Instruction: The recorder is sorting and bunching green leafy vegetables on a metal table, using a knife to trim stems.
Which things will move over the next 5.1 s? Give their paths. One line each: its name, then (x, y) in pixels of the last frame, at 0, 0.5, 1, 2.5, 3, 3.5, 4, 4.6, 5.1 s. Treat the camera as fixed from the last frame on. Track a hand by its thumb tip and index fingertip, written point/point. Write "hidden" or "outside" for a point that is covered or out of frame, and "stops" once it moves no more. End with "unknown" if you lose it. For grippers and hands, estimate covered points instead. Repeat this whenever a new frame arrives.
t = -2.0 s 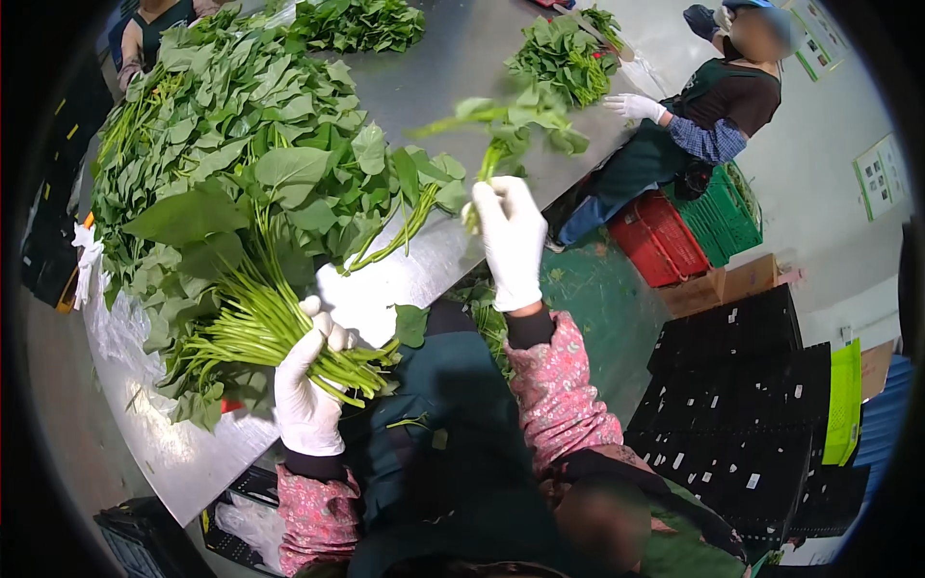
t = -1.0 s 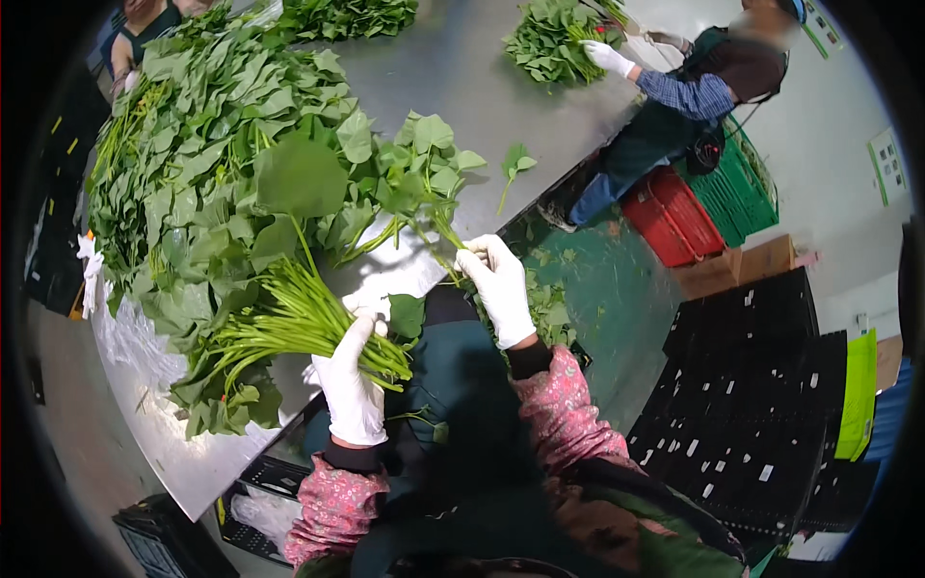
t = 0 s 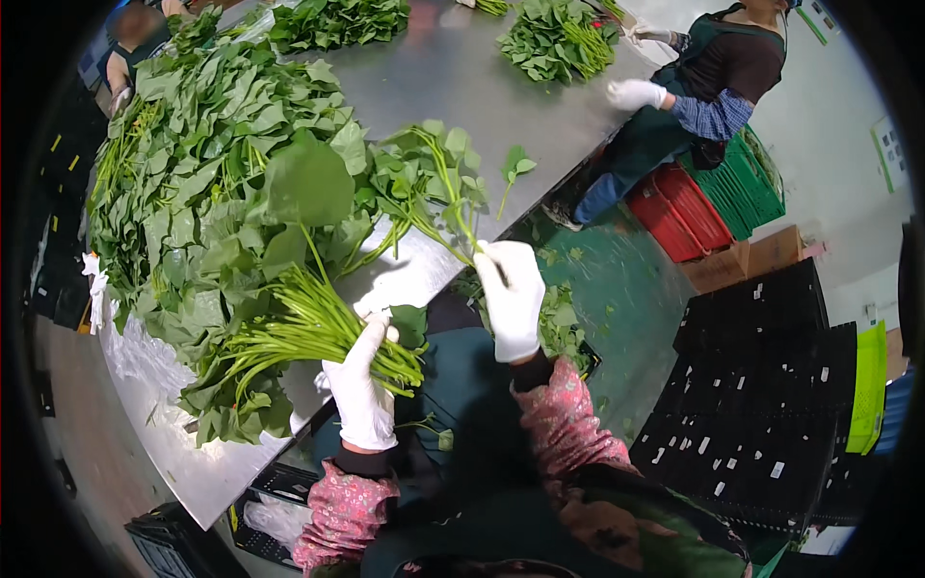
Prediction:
large bunch of leafy greens: (289, 303) (300, 300) (309, 293) (200, 332) (253, 322) (237, 324) (239, 332) (309, 290) (341, 283)
branched leafy sprig: (441, 188) (400, 246) hidden hidden hidden hidden hidden hidden hidden
curved leafy sprig: (390, 231) (390, 231) (390, 231) (390, 231) (390, 231) (390, 231) (411, 203) (435, 224) hidden
left hand: (380, 322)/(364, 306) (393, 317)/(375, 299) (404, 333)/(380, 307) (288, 392)/(250, 303) (334, 353)/(317, 326) (318, 352)/(300, 322) (316, 363)/(299, 332) (399, 331)/(382, 305) (423, 342)/(409, 315)
right hand: (483, 262)/(486, 250) (444, 347)/(442, 333) (434, 371)/(425, 358) (477, 300)/(485, 266) (480, 286)/(468, 298) (465, 305)/(467, 290) (393, 276)/(407, 263) (444, 342)/(439, 323) (433, 357)/(439, 331)

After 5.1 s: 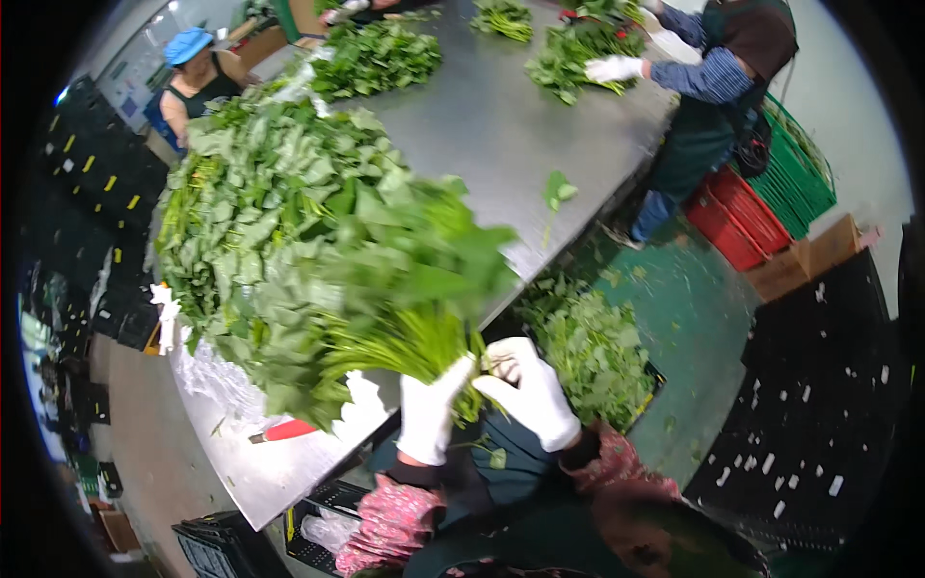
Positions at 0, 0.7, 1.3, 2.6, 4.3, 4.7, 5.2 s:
large bunch of leafy greens: (397, 311) (433, 302) (323, 310) (383, 375) (332, 488) (355, 474) (423, 460)
red-handled knife: (285, 431) (285, 431) (285, 431) (285, 431) (284, 424) (433, 421) (539, 409)
left hand: (472, 363)/(461, 339) (493, 361)/(479, 335) (409, 315)/(400, 306) (455, 440)/(452, 394) (342, 497)/(319, 467) (355, 469)/(334, 431) (434, 411)/(428, 390)
right hand: (482, 377)/(489, 353) (502, 345)/(499, 318) (618, 358)/(618, 346) (448, 466)/(454, 468) (304, 429)/(288, 402) (422, 411)/(406, 404) (522, 379)/(503, 381)

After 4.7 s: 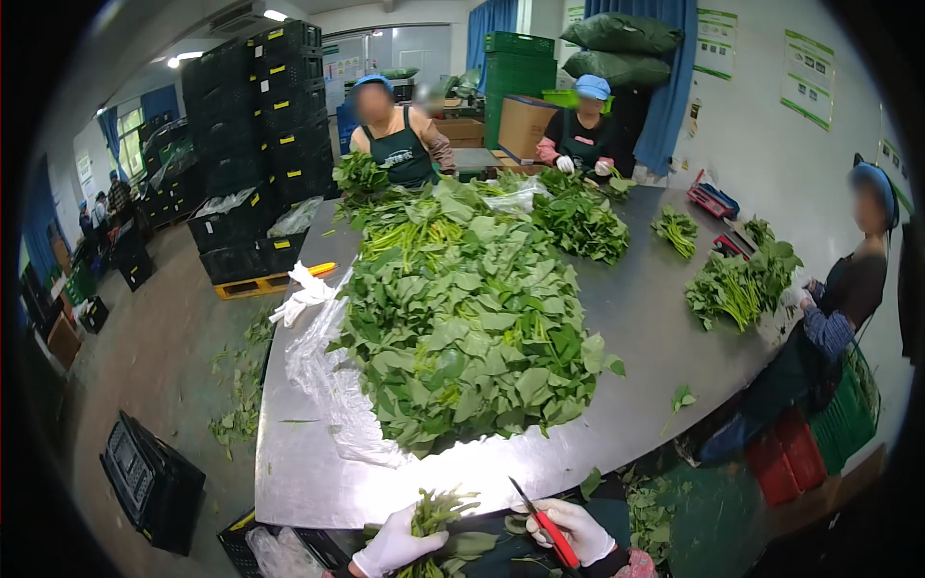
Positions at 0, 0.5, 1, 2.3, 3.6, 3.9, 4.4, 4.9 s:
large bunch of leafy greens: (438, 542) (537, 549) (543, 520) (584, 546) (576, 562) (578, 563) (580, 569) (581, 573)
red-handled knife: (546, 526) (618, 544) (633, 537) (634, 521) (641, 539) (642, 541) (635, 548) (628, 554)
left hand: (443, 539)/(440, 500) (567, 516)/(567, 500) (571, 467)/(567, 450) (624, 528)/(630, 522) (625, 545)/(633, 541) (626, 548)/(632, 544) (625, 553)/(623, 547) (631, 554)/(630, 547)
right hand: (545, 515)/(521, 507) (618, 519)/(601, 517) (629, 528)/(620, 523) (634, 524)/(643, 520) (634, 538)/(633, 543) (637, 541)/(634, 539) (628, 547)/(628, 554) (622, 548)/(621, 554)

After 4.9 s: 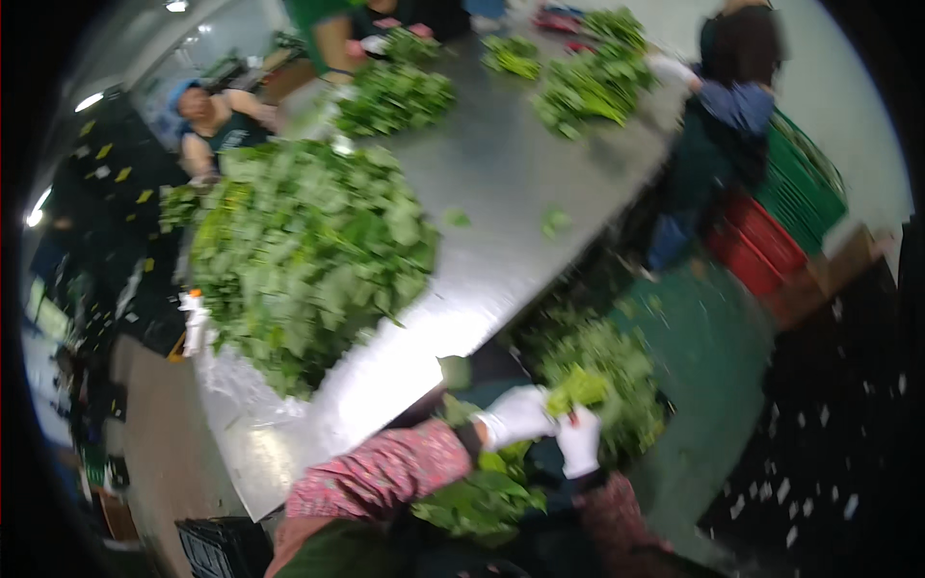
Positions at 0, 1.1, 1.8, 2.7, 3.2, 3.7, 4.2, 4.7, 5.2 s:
large bunch of leafy greens: (506, 462) (478, 430) (489, 440) (468, 449) (465, 458) (323, 451) (190, 402) (403, 321) (530, 83)
red-handled knife: (572, 416) (593, 439) (574, 407) (556, 407) (580, 407) (450, 369) (347, 367) stops
left hand: (555, 426)/(554, 415) (539, 386)/(546, 360) (551, 413)/(558, 385) (528, 402)/(524, 381) (520, 414)/(525, 377) (312, 406)/(303, 391) (257, 428)/(250, 412) (448, 410)/(484, 389) (439, 375)/(440, 337)
right hand: (559, 413)/(563, 420) (582, 435)/(580, 432) (564, 413)/(574, 393) (551, 406)/(558, 372) (566, 417)/(562, 415) (452, 375)/(452, 354) (327, 397)/(329, 396) (436, 392)/(419, 380) (516, 129)/(518, 125)

